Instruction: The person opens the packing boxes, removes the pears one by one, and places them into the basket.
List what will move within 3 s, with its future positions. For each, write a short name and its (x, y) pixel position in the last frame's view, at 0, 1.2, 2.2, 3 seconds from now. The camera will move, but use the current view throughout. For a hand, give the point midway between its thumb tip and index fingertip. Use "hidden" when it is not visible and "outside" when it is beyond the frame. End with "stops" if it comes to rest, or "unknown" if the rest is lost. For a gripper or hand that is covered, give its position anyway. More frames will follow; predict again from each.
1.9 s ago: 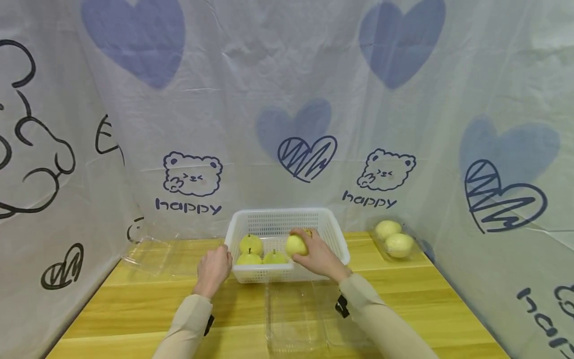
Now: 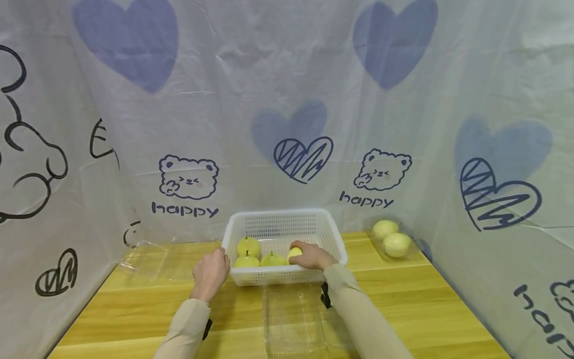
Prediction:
left hand: (227, 252) (226, 253) (237, 255) (272, 289)
right hand: (287, 252) (289, 247) (309, 249) (325, 262)

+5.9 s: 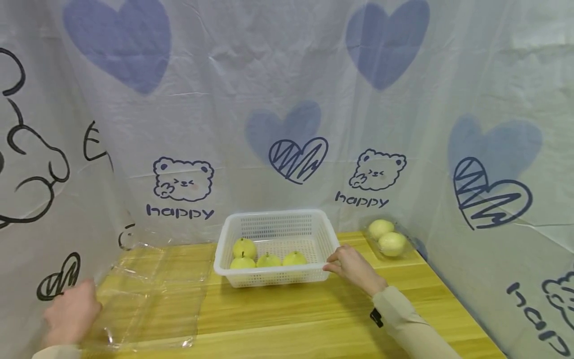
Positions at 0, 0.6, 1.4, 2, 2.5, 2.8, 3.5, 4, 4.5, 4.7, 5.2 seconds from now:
clear plastic clamshell box: (387, 240) (387, 240) (387, 240) (387, 240) (387, 241) (387, 241) (378, 257) (379, 260) (378, 274) (373, 279) (369, 293)
yellow pear: (392, 244) (392, 244) (392, 244) (392, 244) (392, 241) (392, 241) (389, 259) (387, 272) (390, 284) (386, 290) (379, 304)
yellow pear: (380, 229) (380, 229) (380, 229) (380, 229) (380, 229) (380, 231) (372, 247) (371, 251) (364, 266) (360, 271) (358, 281)
left hand: (103, 290) (161, 273) (223, 255) (222, 254) (221, 260) stops
right hand: (320, 261) (322, 260) (338, 250) (369, 246) (374, 245) (375, 245) (368, 251) (367, 245) (364, 260) (360, 265) (361, 271)

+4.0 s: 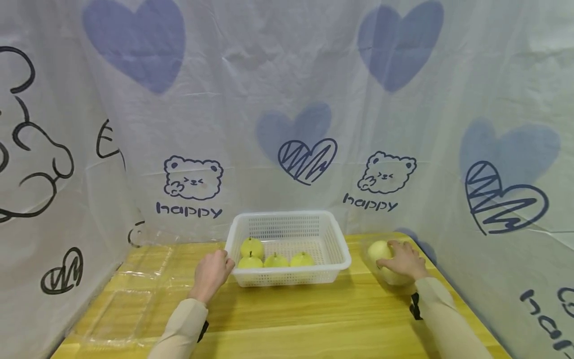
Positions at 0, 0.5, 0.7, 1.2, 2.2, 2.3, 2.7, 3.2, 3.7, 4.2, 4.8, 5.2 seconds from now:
clear plastic clamshell box: (387, 263) (387, 277) (383, 282) (378, 296) (344, 314) (340, 314) (321, 315) (301, 317) (295, 318) stops
yellow pear: (396, 275) (400, 287) (396, 293) (389, 307) (349, 327) (344, 327) (324, 328) (302, 330) (296, 330) (292, 331) stops
yellow pear: (380, 253) (373, 268) (369, 273) (367, 283) (338, 297) (333, 297) (318, 298) (300, 300) (295, 299) (291, 298) stops
left hand: (229, 260) (228, 260) (228, 260) (228, 260) (228, 260) (228, 260) (228, 260) (228, 260) (229, 259) (238, 266) (266, 311) (268, 321)
right hand: (376, 248) (372, 263) (368, 268) (369, 273) (345, 283) (340, 284) (326, 292) (310, 286) (303, 282) (279, 316) (272, 323) (274, 323)

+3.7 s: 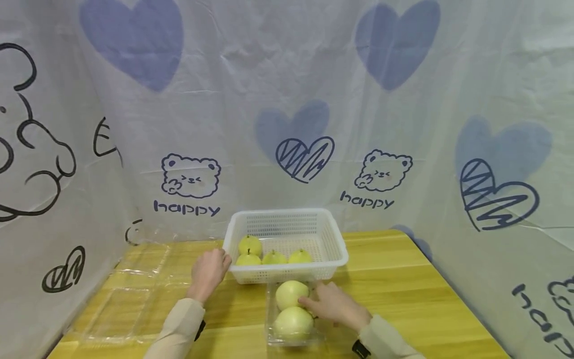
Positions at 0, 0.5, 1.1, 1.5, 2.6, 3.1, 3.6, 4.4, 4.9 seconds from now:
yellow pear: (293, 325) (288, 325) (285, 325) (285, 325) (286, 325) (286, 326) (282, 329) stops
yellow pear: (292, 295) (288, 294) (287, 294) (287, 294) (287, 293) (287, 293) (283, 295) stops
left hand: (227, 257) (236, 263) (264, 308) (266, 317) (267, 325) (268, 297) (265, 280) stops
right hand: (300, 279) (277, 312) (270, 319) (272, 319) (271, 315) (270, 316) (269, 319) stops

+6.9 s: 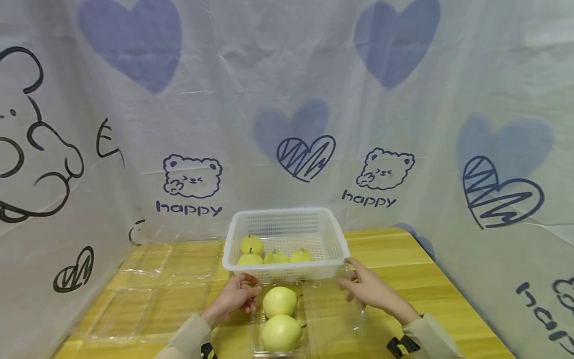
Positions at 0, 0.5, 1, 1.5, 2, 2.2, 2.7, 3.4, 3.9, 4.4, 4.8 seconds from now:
clear plastic clamshell box: (302, 317) (308, 315) (309, 312) stops
yellow pear: (282, 333) (283, 329) (285, 326) (287, 322) (287, 322) (287, 322) (290, 322) (291, 321) (289, 304) (276, 267) (265, 239)
left hand: (260, 280) (259, 281) (261, 283) (263, 281) (265, 282) (267, 286) (291, 305) (300, 312) (299, 292) (281, 261) (267, 228)
right hand: (335, 262) (346, 278) (346, 279) (347, 268) (327, 257) (322, 258) stops

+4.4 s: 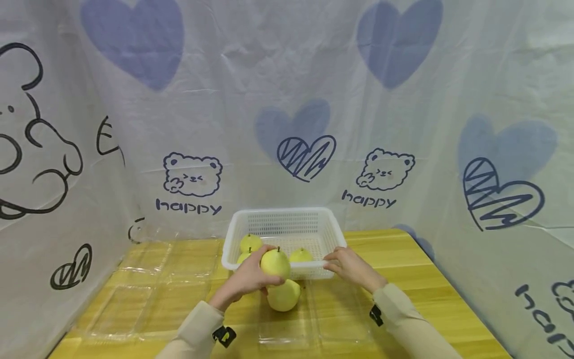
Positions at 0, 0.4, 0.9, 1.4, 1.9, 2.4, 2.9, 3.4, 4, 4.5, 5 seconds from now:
yellow pear: (275, 266) (264, 238) (266, 225) (272, 231) (275, 234) (276, 239) stops
left hand: (280, 260) (266, 227) (276, 220) (282, 227) (283, 234) (284, 237) (288, 237) (278, 242) (256, 251) (242, 249) (230, 244)
right hand: (320, 260) (319, 260) (320, 260) (319, 261) (320, 261) (319, 261) (320, 261) (319, 260) (310, 263) (294, 280) (283, 289)

